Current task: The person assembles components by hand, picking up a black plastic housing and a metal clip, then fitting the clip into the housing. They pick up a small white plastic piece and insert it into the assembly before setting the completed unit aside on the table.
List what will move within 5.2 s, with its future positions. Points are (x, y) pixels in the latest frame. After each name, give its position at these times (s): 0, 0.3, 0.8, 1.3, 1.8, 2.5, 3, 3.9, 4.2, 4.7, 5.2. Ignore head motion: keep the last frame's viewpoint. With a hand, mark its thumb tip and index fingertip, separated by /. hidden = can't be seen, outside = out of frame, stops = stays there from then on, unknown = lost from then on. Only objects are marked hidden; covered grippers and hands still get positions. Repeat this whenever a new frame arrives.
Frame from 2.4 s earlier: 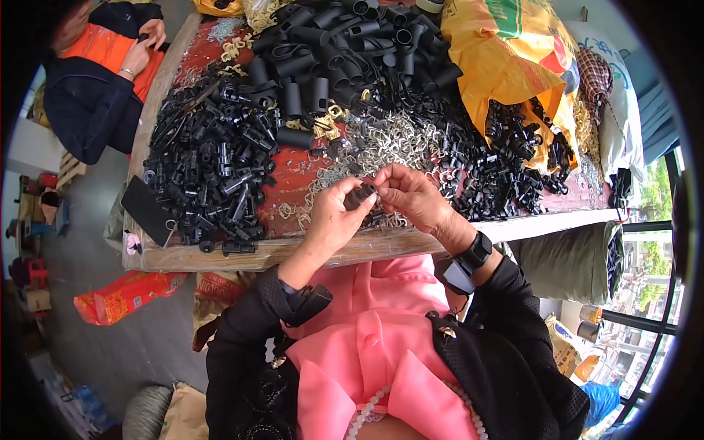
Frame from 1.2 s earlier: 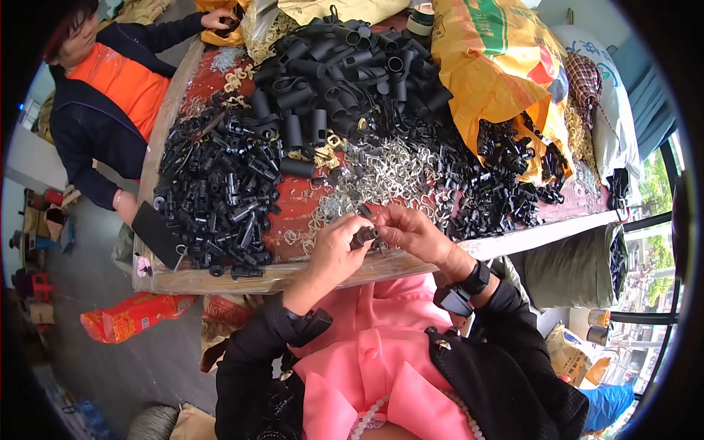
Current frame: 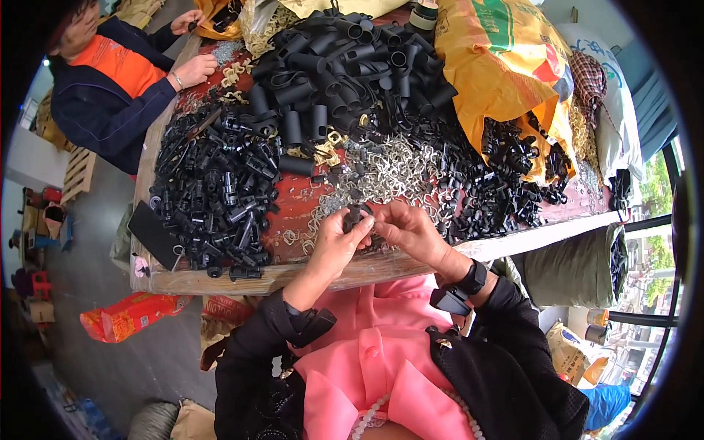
black plastic housing: (355, 219) (353, 217) (353, 217) (355, 216) (357, 224) (363, 224) (380, 232) (379, 232) (374, 228) (368, 221) (379, 223)
small silver metal clip: hidden hidden hidden hidden hidden hidden hidden hidden hidden (409, 199) (389, 231)
left hand: (370, 218)/(369, 221) (370, 214)/(369, 218) (370, 213)/(368, 221) (370, 214)/(365, 217) (373, 224)/(371, 226) (378, 228)/(381, 233) (365, 231)/(380, 225) (368, 238)/(381, 232) (360, 233)/(373, 229) (354, 227)/(366, 224) (363, 226)/(379, 220)
right hand: (378, 227)/(380, 225) (376, 220)/(376, 228) (375, 226)/(375, 227) (385, 212)/(385, 217) (381, 233)/(384, 228) (389, 236)/(392, 234) (394, 241)/(397, 236) (390, 240)/(389, 230) (412, 195)/(414, 191) (409, 197)/(411, 203) (391, 226)/(386, 234)

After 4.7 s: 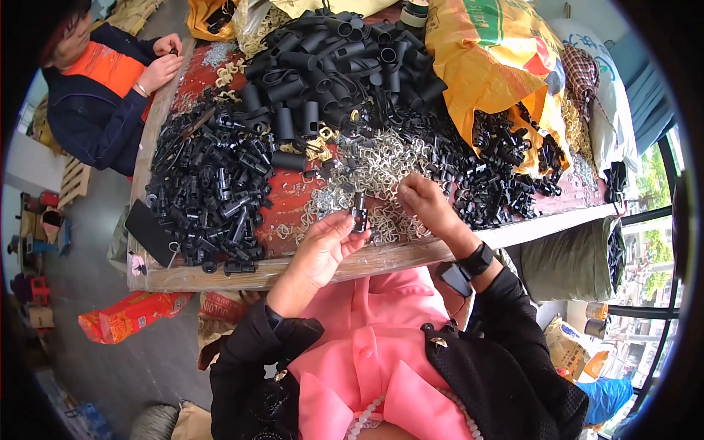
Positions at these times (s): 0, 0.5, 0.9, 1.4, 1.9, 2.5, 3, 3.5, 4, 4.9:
black plastic housing: (360, 213) (371, 215) (364, 211) (360, 211) (375, 224) (379, 229) (378, 228) (375, 223) (346, 139) (366, 201)
small silver metal clip: (400, 191) (381, 223) (376, 219) (379, 215) (381, 230) hidden hidden hidden hidden hidden
left hand: (345, 219)/(358, 217) (354, 217)/(370, 211) (351, 215)/(366, 211) (347, 215)/(360, 213) (362, 231)/(373, 223) (368, 238)/(379, 232) (367, 236)/(379, 232) (364, 225)/(371, 220) (344, 149)/(339, 146) (353, 203)/(368, 203)
right hand: (400, 190)/(403, 196) (382, 218)/(378, 226) (382, 222)/(377, 225) (386, 227)/(388, 223) (386, 232)/(387, 231) (386, 251)/(392, 245) (386, 249)/(391, 243) (381, 242)/(388, 233) (401, 223)/(404, 224) (388, 229)/(391, 205)

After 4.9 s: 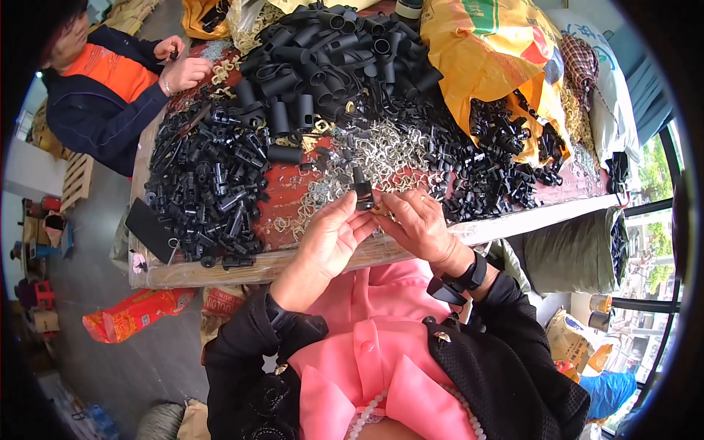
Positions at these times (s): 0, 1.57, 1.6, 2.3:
black plastic housing: (362, 191) (334, 198) (333, 198) (357, 208)
pale gold clip piece: (376, 207) (335, 208) (334, 208) (361, 216)
left hand: (348, 193)/(364, 194) (332, 211)/(338, 207) (330, 210)/(335, 206) (348, 216)/(353, 213)
right hand: (384, 219)/(387, 195) (363, 195)/(361, 187) (362, 194)/(360, 186) (361, 215)/(363, 208)

